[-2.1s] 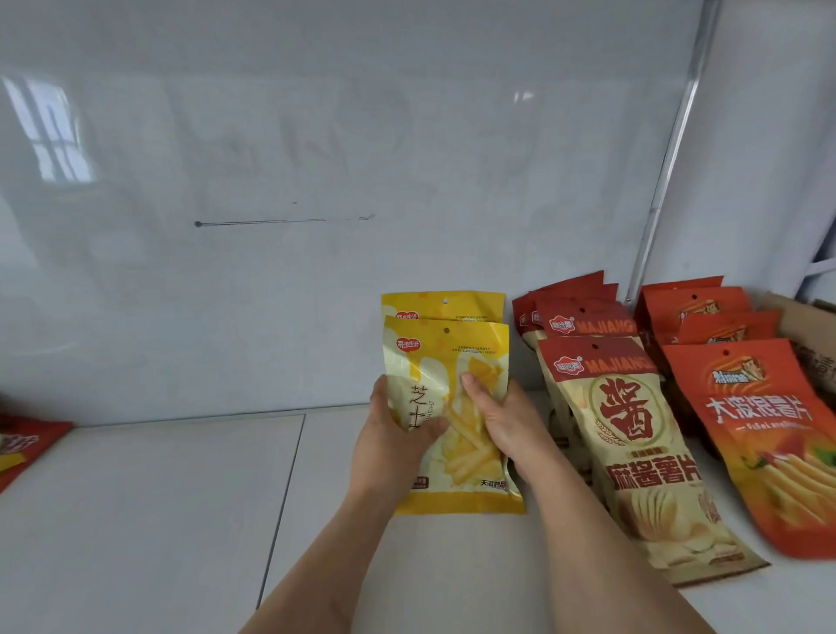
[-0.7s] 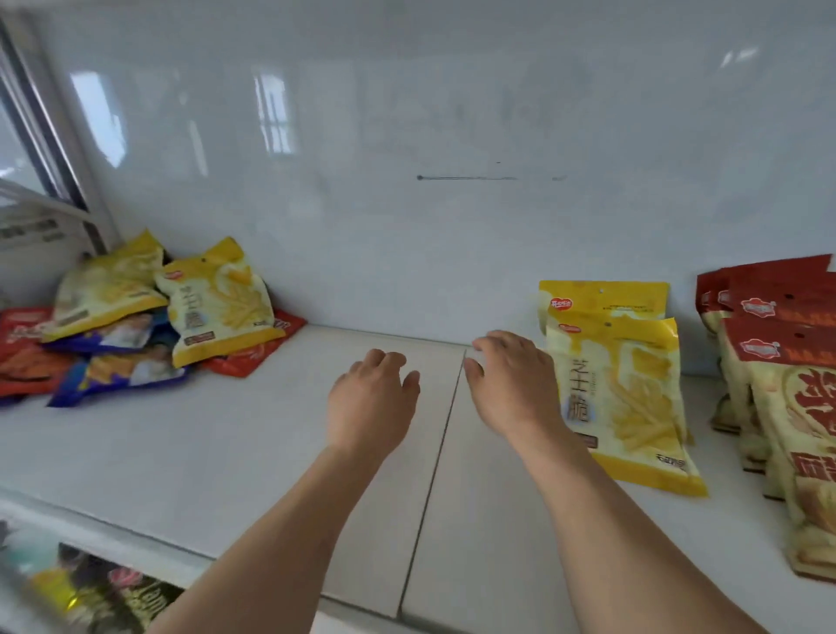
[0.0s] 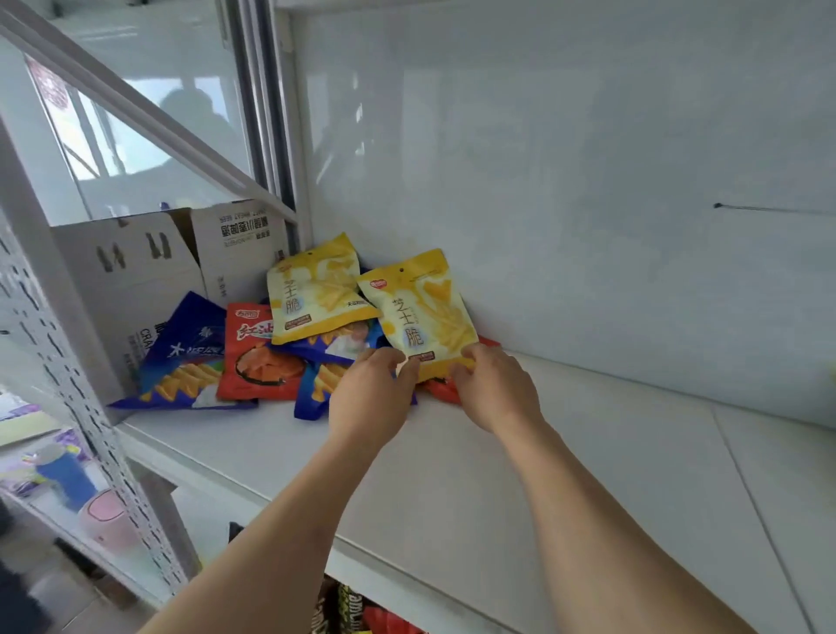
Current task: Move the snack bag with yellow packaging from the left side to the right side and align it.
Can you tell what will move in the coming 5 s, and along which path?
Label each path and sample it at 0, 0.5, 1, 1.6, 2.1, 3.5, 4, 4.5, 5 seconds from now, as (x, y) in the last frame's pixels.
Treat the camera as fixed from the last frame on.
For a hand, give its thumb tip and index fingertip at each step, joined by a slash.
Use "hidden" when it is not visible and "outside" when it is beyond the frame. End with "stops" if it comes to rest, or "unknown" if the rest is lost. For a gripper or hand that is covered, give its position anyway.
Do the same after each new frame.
yellow cheese snack bag: (421, 314) (413, 320) (418, 346) (461, 370) (679, 440) outside outside stops
yellow cheese snack bag: (317, 290) (315, 279) (332, 305) (356, 312) (507, 386) outside outside outside outside
left hand: (411, 357)/(404, 361) (344, 284)/(309, 273) (333, 304)/(279, 292) (350, 316)/(312, 271) (491, 390)/(465, 323) outside outside outside outside/(789, 529)
right hand: (454, 362)/(463, 353) (415, 308)/(452, 312) (403, 329)/(460, 349) (444, 353)/(478, 372) (670, 437)/(690, 449) outside outside outside outside

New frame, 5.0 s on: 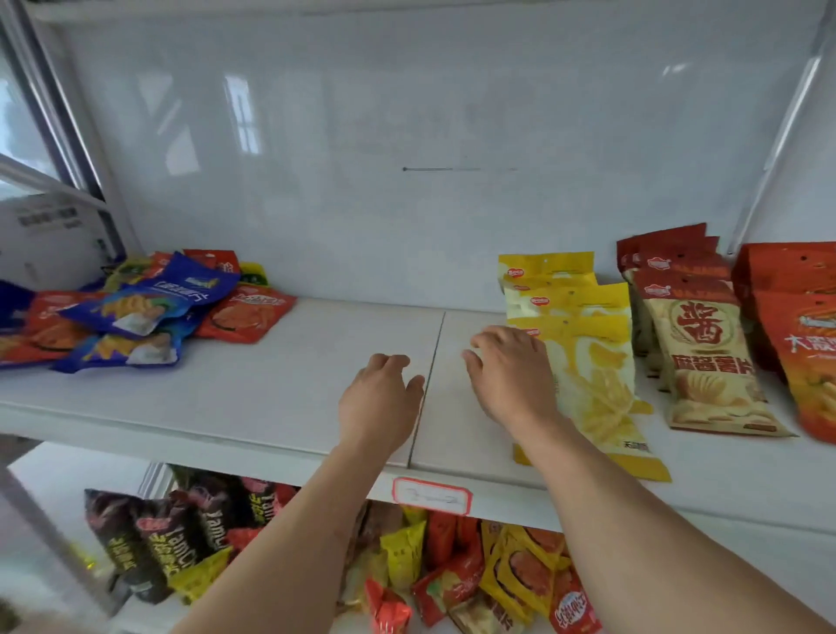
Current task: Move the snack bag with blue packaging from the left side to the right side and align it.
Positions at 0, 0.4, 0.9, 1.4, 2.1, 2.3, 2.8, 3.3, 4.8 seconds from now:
blue potato chip bag: (154, 295) (154, 295) (154, 295) (167, 293) (204, 299) (212, 297) (243, 277) (367, 286) (442, 279)
blue potato chip bag: (128, 349) (128, 349) (128, 349) (128, 349) (128, 349) (150, 354) (174, 341) (263, 330) (431, 336)
left hand: (416, 368)/(405, 351) (243, 361)/(244, 352) (174, 312)/(168, 300) (150, 301)/(123, 304) (144, 320)/(109, 304) (149, 320)/(110, 292) (173, 320)/(175, 305) (261, 327)/(263, 310) (427, 323)/(415, 314)
right hand: (470, 357)/(479, 354) (303, 357)/(313, 350) (209, 303)/(211, 313) (180, 283)/(206, 304) (211, 301)/(205, 311) (211, 307)/(211, 311) (238, 277)/(243, 290) (368, 279)/(371, 298) (453, 293)/(463, 307)

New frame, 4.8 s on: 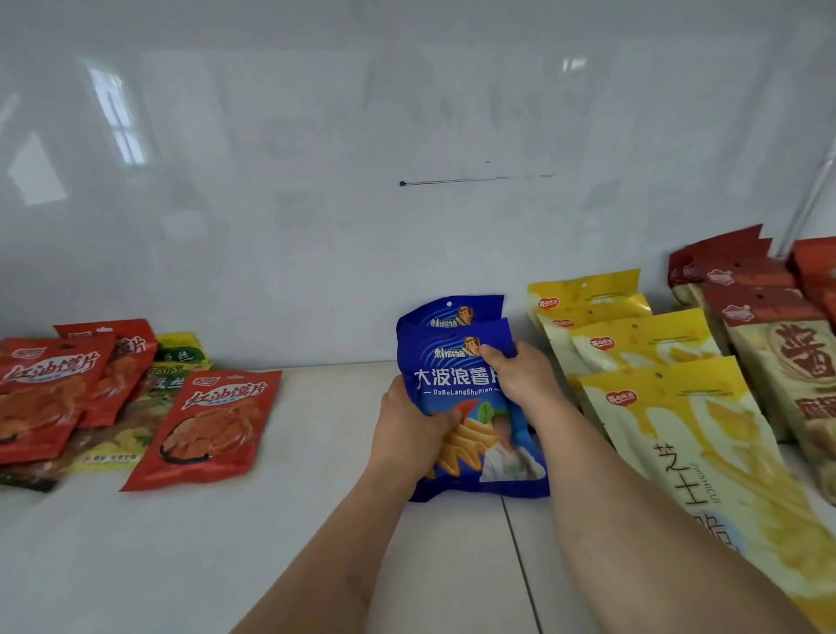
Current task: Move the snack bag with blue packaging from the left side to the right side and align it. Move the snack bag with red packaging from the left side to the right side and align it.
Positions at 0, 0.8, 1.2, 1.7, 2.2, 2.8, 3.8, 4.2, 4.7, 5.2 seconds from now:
red snack bag: (46, 396) (46, 396) (46, 396) (46, 396) (23, 384) (47, 380) (270, 341) (344, 351) (333, 334) (332, 344)
red snack bag: outside outside outside outside outside outside (34, 489) (192, 454) (263, 418) (286, 423)
left hand: (472, 402)/(439, 382) (311, 415)/(302, 396) (13, 502)/(30, 465) outside outside outside (117, 427)/(119, 407) (241, 400)/(230, 387) (287, 380)/(279, 368) (309, 391)/(294, 376)
right hand: (480, 342)/(492, 356) (366, 381)/(379, 371) (127, 462)/(139, 455) outside outside/(28, 399) (12, 394)/(109, 363) (259, 330)/(265, 338) (347, 355)/(356, 370) (384, 320)/(366, 361) (350, 358)/(368, 364)

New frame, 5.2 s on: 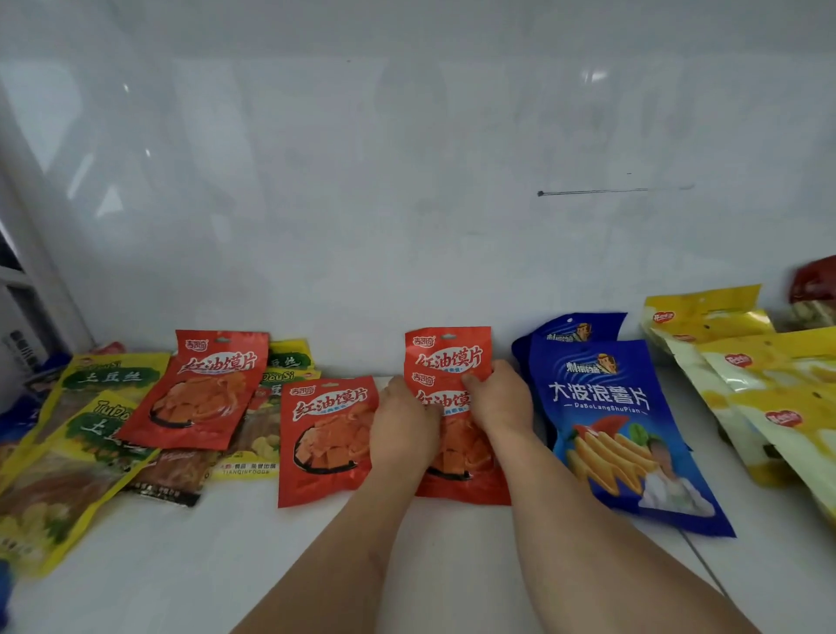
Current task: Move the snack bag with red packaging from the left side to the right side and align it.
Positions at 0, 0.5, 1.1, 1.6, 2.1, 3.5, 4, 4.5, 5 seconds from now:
red snack bag: (455, 438) (424, 441) (405, 446) stops
red snack bag: (328, 439) (328, 439) (328, 439) (318, 453) (334, 454) (464, 425) (441, 391) stops
red snack bag: (199, 390) (199, 390) (178, 385) (213, 410) (204, 429) (411, 562) (455, 516) (453, 500) (432, 512)
left hand: (438, 403)/(415, 386) (379, 381)/(368, 373) (265, 389)/(224, 386) (237, 412)/(181, 395) (237, 426)/(161, 392) (407, 540)/(373, 491) (439, 502)/(405, 463) (441, 486)/(402, 456) (363, 490)/(303, 449)
right hand: (465, 369)/(479, 375) (441, 356)/(468, 341) (313, 419)/(342, 412) (282, 435)/(339, 419) (305, 443)/(346, 420) (469, 431)/(478, 435) (446, 418)/(469, 413) (456, 430)/(494, 410) (394, 422)/(425, 384)

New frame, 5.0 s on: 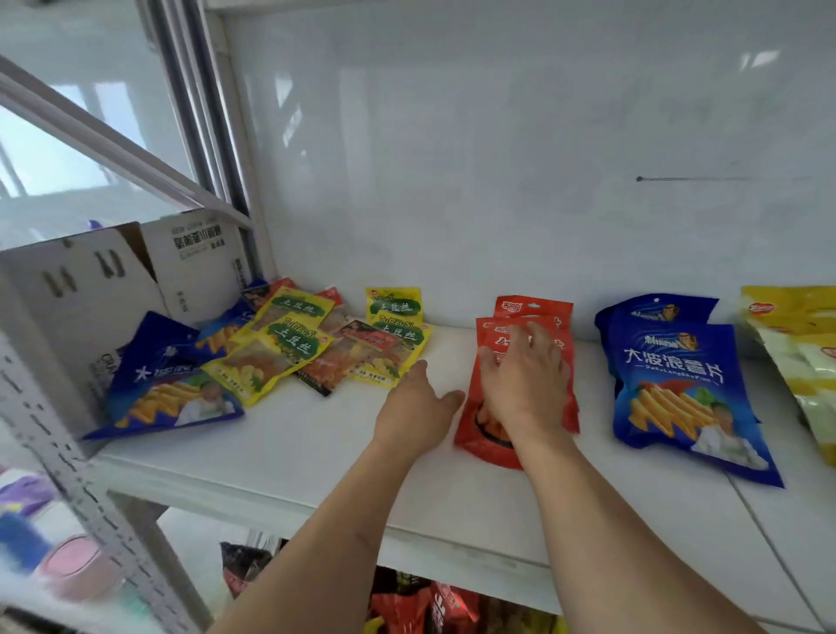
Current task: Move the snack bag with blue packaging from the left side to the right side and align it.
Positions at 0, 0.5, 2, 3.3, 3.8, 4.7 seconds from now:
blue potato chip bag: (159, 383) (159, 383) (215, 407) (233, 421) (233, 427) (269, 440)
blue potato chip bag: (225, 332) (225, 332) (237, 330) (246, 344) (246, 349) (238, 356)
left hand: (459, 387)/(418, 357) (233, 349)/(242, 336) (222, 340)/(228, 340) (237, 347)/(238, 348) (256, 348)/(253, 356) (250, 356)/(244, 364)
right hand: (488, 344)/(515, 325) (286, 366)/(304, 363) (217, 390)/(272, 368) (254, 408)/(285, 392) (223, 393)/(286, 396) (261, 415)/(285, 420)

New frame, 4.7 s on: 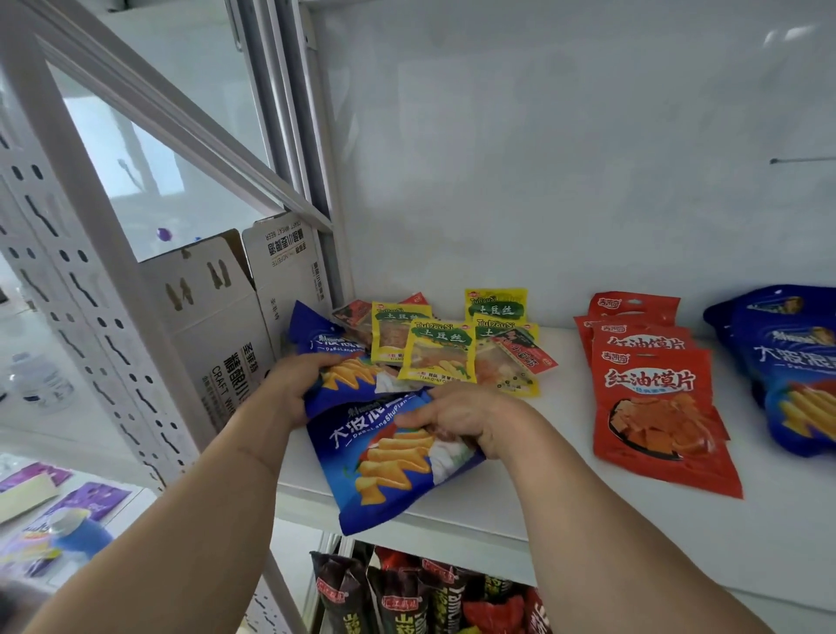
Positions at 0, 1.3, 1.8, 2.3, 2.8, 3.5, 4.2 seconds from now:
blue potato chip bag: (389, 451) outside outside outside outside outside outside
blue potato chip bag: (342, 363) (499, 451) (795, 393) (816, 349) (815, 353) outside outside
left hand: (354, 363)/(346, 371) (482, 420)/(492, 423) (727, 368)/(722, 378) (752, 336)/(735, 338) (758, 340)/(726, 342) outside outside/(815, 403)
right hand: (387, 426)/(403, 430) (699, 627)/outside outside outside outside outside outside

